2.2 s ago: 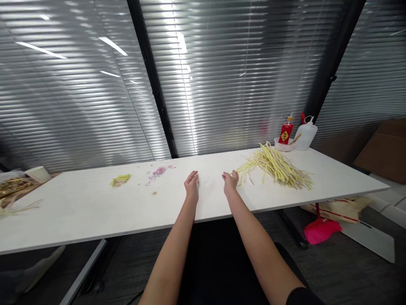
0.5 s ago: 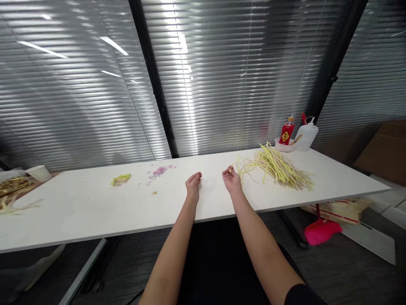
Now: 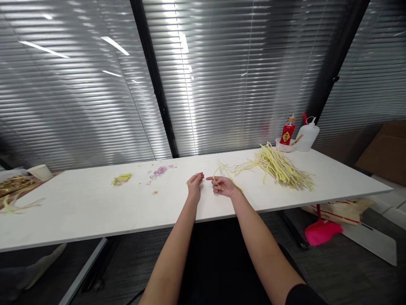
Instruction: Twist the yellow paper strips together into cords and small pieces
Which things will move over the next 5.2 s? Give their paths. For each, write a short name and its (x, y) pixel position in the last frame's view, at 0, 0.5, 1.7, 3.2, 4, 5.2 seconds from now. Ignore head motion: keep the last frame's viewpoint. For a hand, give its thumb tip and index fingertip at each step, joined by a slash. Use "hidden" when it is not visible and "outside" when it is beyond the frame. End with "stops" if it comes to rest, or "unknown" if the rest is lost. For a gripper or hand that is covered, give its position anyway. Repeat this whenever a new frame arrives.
long yellow strip: (222, 171) (210, 182) (204, 168) (203, 169) (203, 171) (199, 172)
left hand: (201, 175)/(202, 173) (201, 174)/(203, 173) (197, 174)/(195, 172) (210, 180)/(207, 174) (210, 181)/(207, 176) (205, 177)/(202, 174)
right hand: (217, 183)/(209, 178) (211, 184)/(207, 182) (219, 173)/(218, 168) (210, 179)/(211, 178) stops

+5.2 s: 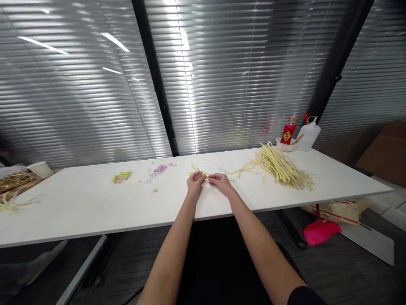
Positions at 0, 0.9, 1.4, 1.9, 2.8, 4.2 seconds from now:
long yellow strip: (199, 170) (201, 167) (199, 169) (199, 169) (213, 173) (217, 174)
left hand: (205, 176)/(202, 173) (207, 176)/(208, 172) (208, 177)/(209, 176) (207, 177)/(207, 175) (213, 183)/(212, 182) (212, 185)/(211, 182)
right hand: (209, 179)/(208, 177) (211, 178)/(209, 176) (209, 180)/(209, 181) (209, 177)/(209, 178) (211, 177)/(211, 179) (216, 172)/(216, 172)

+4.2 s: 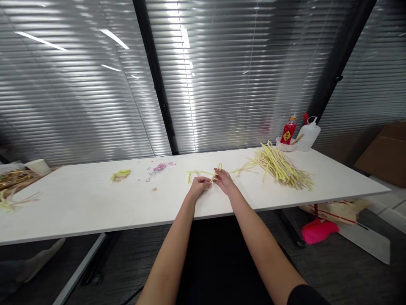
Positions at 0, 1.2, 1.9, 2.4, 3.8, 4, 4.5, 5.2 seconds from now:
long yellow strip: (216, 174) (210, 187) (208, 187) (207, 183) (209, 182) (208, 182) (211, 175) (209, 175)
left hand: (211, 184)/(211, 181) (213, 180)/(215, 182) (213, 181)/(212, 182) (210, 179)/(209, 183) (212, 181)/(212, 182) (211, 178)/(211, 182) (208, 178)/(210, 174) (206, 174)/(207, 176)

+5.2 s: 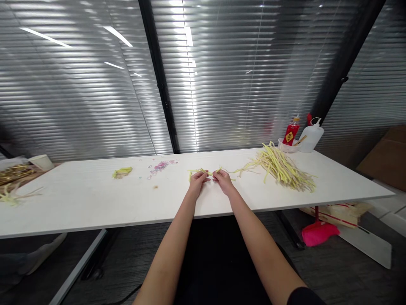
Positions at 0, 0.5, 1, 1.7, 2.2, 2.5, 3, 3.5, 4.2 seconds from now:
long yellow strip: (210, 174) (212, 172) (214, 172) (210, 171) (203, 172) (202, 172) (205, 174) (205, 175) (197, 174)
left hand: (207, 173)/(208, 175) (206, 172)/(207, 173) (209, 175)/(210, 174) (208, 174)/(208, 175) (207, 174)/(208, 175) (207, 173)/(208, 173) (206, 172)/(206, 173) (206, 172)/(205, 174) (196, 168)/(198, 170)
right hand: (214, 173)/(214, 174) (214, 173)/(213, 171) (215, 172)/(215, 171) (212, 174)/(210, 170) (211, 177)/(205, 174) (212, 176)/(206, 174) (210, 175)/(208, 173) (210, 177)/(207, 177) (210, 175)/(209, 174)

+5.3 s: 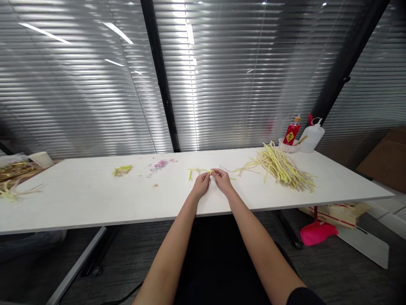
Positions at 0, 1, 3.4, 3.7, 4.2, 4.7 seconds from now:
long yellow strip: (211, 173) (211, 175) hidden (183, 168) (189, 172) (188, 173)
right hand: (212, 172)/(211, 170) (212, 175)/(213, 175) (215, 170)/(216, 172) (216, 170)/(216, 172) (230, 168)/(229, 167) (223, 173)/(223, 170)

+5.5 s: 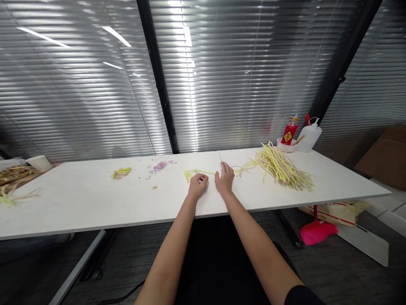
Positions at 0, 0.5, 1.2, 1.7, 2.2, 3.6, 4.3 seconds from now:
thin pinkish twisted strand: (223, 163) (205, 166) (207, 173) (210, 170) (211, 172) (204, 177) (205, 187)
right hand: (218, 173)/(220, 163) (205, 182)/(197, 178) (214, 173)/(213, 171) (222, 169)/(224, 166) (220, 170)/(218, 166) (209, 180)/(204, 173) (211, 176)/(208, 172)

